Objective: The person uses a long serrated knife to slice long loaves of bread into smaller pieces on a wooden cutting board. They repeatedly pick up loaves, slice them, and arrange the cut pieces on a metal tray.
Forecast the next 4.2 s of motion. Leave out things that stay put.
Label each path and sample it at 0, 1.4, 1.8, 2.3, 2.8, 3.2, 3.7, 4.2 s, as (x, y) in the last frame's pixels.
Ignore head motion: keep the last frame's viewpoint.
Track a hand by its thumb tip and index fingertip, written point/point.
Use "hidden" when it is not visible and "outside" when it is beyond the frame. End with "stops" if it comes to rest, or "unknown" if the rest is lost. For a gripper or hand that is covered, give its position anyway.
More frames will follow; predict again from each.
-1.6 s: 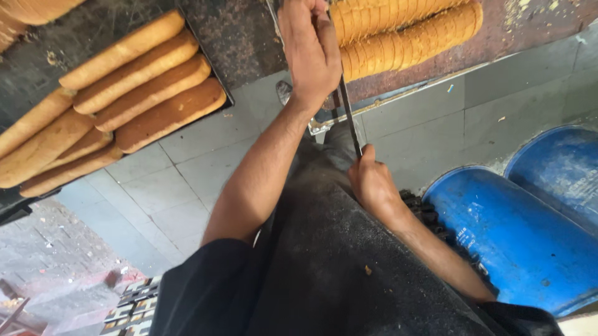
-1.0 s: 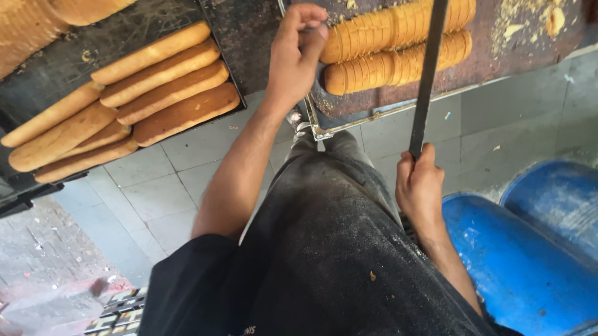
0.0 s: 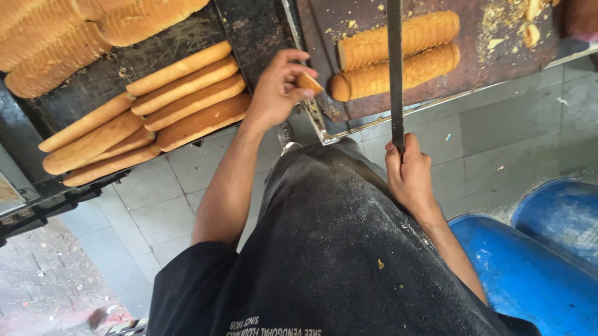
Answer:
long serrated knife: (395, 70) (341, 104) (333, 76) (329, 75) (333, 75) (385, 32) outside outside
left hand: (310, 94)/(305, 59) (332, 93)/(327, 89) (329, 89)/(323, 85) (329, 88)/(323, 86) (327, 90)/(324, 85) (378, 62)/(371, 46) (443, 35)/(439, 1) (402, 90)/(395, 71)
right hand: (391, 146)/(394, 148) (348, 174)/(357, 170) (340, 136)/(349, 134) (341, 148)/(352, 143) (343, 148)/(351, 143) (388, 126)/(397, 124) (564, 57)/(571, 59) (561, 33)/(587, 4)

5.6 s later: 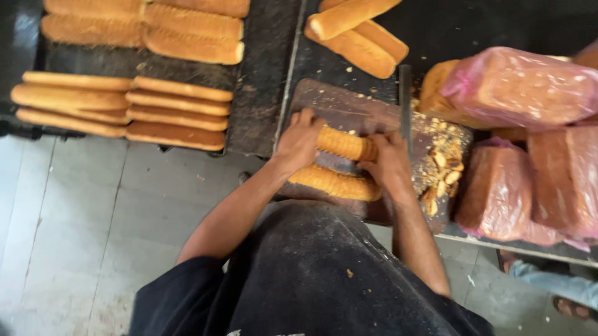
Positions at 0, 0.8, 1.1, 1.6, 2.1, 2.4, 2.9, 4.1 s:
long serrated knife: (406, 117) (406, 117) (406, 117) (406, 117) (406, 117) (406, 117) (406, 117) (331, 180)
sliced bread loaf: (342, 144) (220, 70) (143, 54) (147, 68) (129, 54) stops
left hand: (315, 155)/(323, 124) (144, 55)/(155, 29) (67, 40)/(73, 11) (77, 53)/(88, 29) (77, 40)/(61, 12) (144, 81)/(135, 58) (299, 176)/(304, 157) (324, 183)/(325, 174)
right hand: (360, 168)/(369, 137) (210, 81)/(212, 45) (129, 51)/(130, 19) (132, 63)/(136, 36) (133, 48)/(131, 29) (190, 80)/(191, 66) (420, 190)/(428, 187) (319, 230)/(320, 228)

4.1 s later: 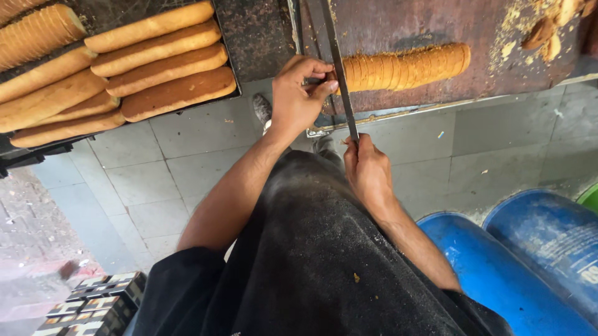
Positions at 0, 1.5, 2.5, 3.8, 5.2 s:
long serrated knife: (340, 75) (338, 93) (335, 76) (333, 68) (518, 32)
sliced bread loaf: (402, 70) (402, 70) (402, 70) (402, 70) (443, 92)
left hand: (334, 83)/(329, 69) (332, 83)/(325, 78) (319, 77)/(323, 75) (322, 77)/(326, 75) (418, 119)/(422, 64)
right hand: (353, 145)/(354, 142) (343, 174)/(354, 169) (341, 151)/(351, 151) (336, 150)/(346, 146) (536, 106)/(562, 92)

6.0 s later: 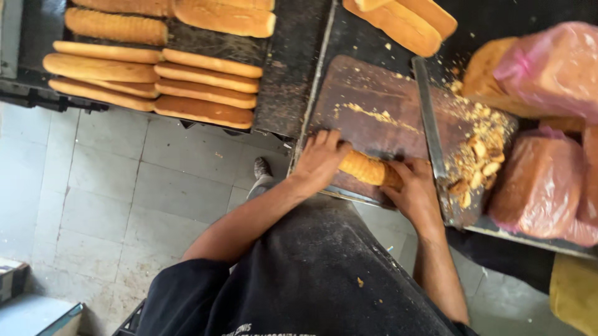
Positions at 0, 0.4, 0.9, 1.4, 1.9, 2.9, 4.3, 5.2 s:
sliced bread loaf: (366, 168) (317, 109) (250, 52) (247, 55) (237, 50) stops
long uncut bread loaf: (107, 52) (107, 52) (107, 52) (107, 52) (107, 52) (107, 48) outside outside
long uncut bread loaf: (212, 63) (212, 63) (212, 63) (212, 63) (212, 63) (212, 56) outside outside
long uncut bread loaf: (206, 77) (206, 77) (206, 77) (206, 77) (206, 77) (206, 77) (206, 77) (193, 57)
left hand: (332, 164)/(348, 145) (271, 96)/(282, 76) (199, 46)/(207, 18) (207, 54)/(201, 23) (183, 43)/outside (126, 56)/(124, 38) outside (121, 91)/(124, 63)
right hand: (385, 189)/(392, 162) (322, 124)/(330, 94) (249, 52)/(251, 21) (266, 49)/(264, 27) (206, 18)/(204, 7) (207, 65)/(205, 47) outside (202, 70)/(200, 50)

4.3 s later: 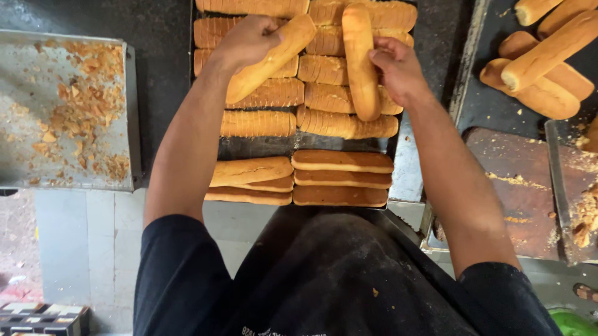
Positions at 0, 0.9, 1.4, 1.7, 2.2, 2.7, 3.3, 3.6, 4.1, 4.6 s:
long serrated knife: (559, 187) (559, 187) (559, 187) (559, 187) (559, 187) (559, 187) (548, 213) (536, 226) (459, 250) (450, 240)
long uncut bread loaf: (361, 63) (364, 80) stops
long cracked bread loaf: (248, 171) (243, 183) (276, 185) (366, 205) (400, 214) (407, 222) (433, 294) (451, 323) (417, 298) (430, 295)
long uncut bread loaf: (342, 161) (329, 172) (365, 186) (410, 203) (427, 226) (390, 224) (425, 310) outside (409, 318) (422, 312)
left hand: (282, 35)/(277, 33) (247, 197)/(242, 164) (292, 192)/(282, 161) (363, 187)/(365, 173) (396, 189)/(402, 180) (393, 211)/(391, 193) (424, 295)/(423, 268) (445, 333)/(441, 294) (411, 308)/(415, 272) (427, 301)/(433, 269)
right hand: (370, 50)/(369, 39) (334, 177)/(330, 157) (369, 193)/(372, 166) (409, 209)/(412, 183) (425, 239)/(431, 208) (489, 253)/(504, 245) (560, 269)/(579, 256) (546, 280)/(548, 265) (478, 310)/(481, 296) (460, 299)/(472, 284)

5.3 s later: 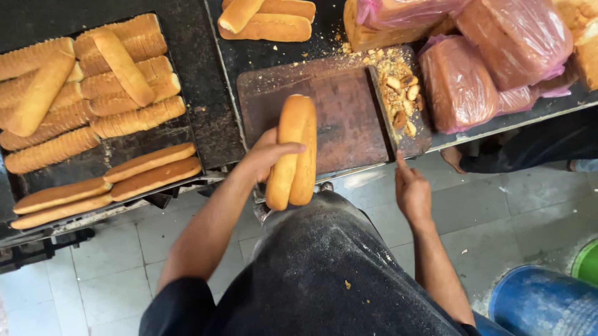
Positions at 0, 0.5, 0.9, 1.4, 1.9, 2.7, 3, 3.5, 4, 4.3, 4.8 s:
long serrated knife: (383, 117) (390, 120) (385, 129) (370, 136) (356, 126) (344, 122) (330, 125) (332, 129) (333, 135) (333, 140) (344, 131)
long cracked bread loaf: (306, 152) (324, 138) (329, 141) (334, 155) (318, 145) (290, 148) stops
long uncut bread loaf: (286, 152) (312, 118) (309, 120) (325, 135) (311, 125) (282, 123) stops
left hand: (302, 149)/(301, 131) (326, 127)/(319, 107) (336, 133)/(320, 103) (343, 166)/(345, 124) (311, 164)/(280, 125) (330, 117)/(325, 107) (323, 115)/(318, 105) stops
right hand: (395, 174)/(395, 154) (406, 175)/(410, 156) (402, 177)/(405, 160) (384, 186)/(386, 164) (367, 175)/(368, 157) (348, 157)/(355, 160) (340, 161)/(347, 164) (344, 175)/(351, 176) (343, 180)/(349, 179) (345, 188)/(352, 187) (358, 161)/(357, 173)

